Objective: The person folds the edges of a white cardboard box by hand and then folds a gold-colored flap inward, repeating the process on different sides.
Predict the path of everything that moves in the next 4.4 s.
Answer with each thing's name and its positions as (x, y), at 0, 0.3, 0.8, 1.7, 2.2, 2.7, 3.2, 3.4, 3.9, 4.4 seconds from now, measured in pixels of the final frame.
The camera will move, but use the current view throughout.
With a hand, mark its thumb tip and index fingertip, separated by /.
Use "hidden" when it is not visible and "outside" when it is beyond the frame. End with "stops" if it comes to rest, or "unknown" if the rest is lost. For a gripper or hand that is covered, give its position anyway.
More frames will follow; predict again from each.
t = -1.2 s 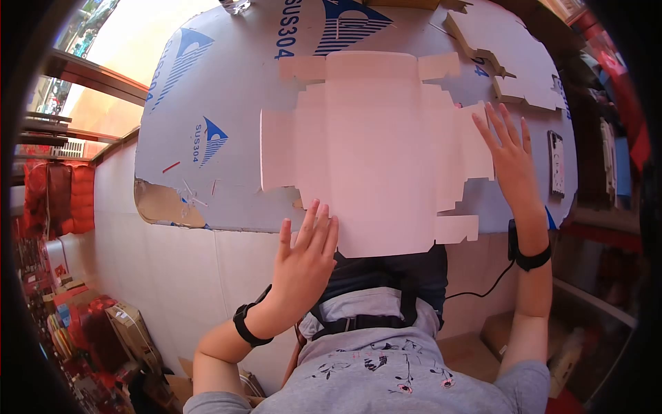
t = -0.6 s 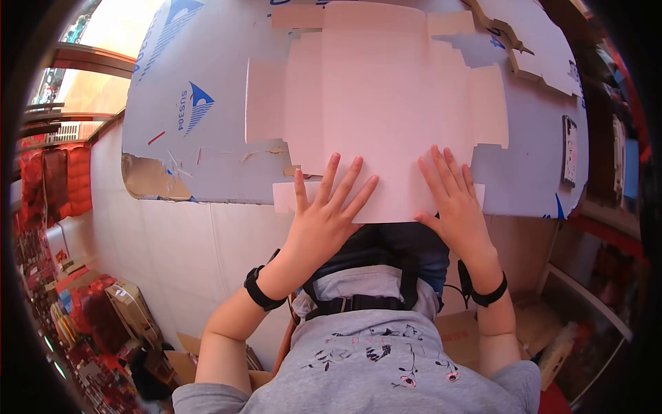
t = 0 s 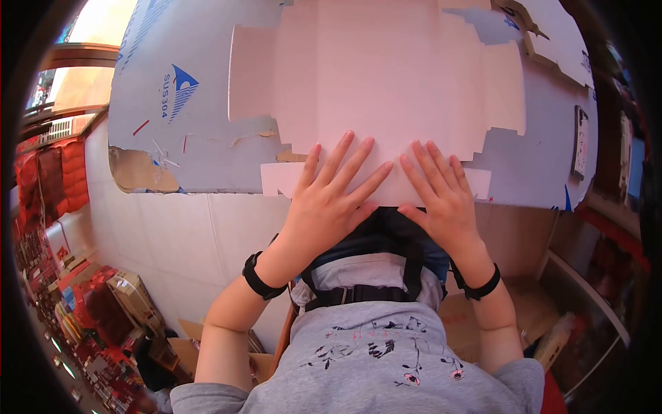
flat white cardboard box blank: (376, 81) (378, 84) (378, 86) (378, 86) (379, 89) (378, 94) stops
left hand: (371, 207)/(390, 165) (369, 205)/(391, 167) (370, 204)/(388, 167) (373, 199)/(390, 161) (385, 199)/(394, 156) (386, 197)/(392, 159) (383, 195)/(391, 157) (354, 199)/(382, 160) (345, 202)/(373, 163) (358, 200)/(349, 202)

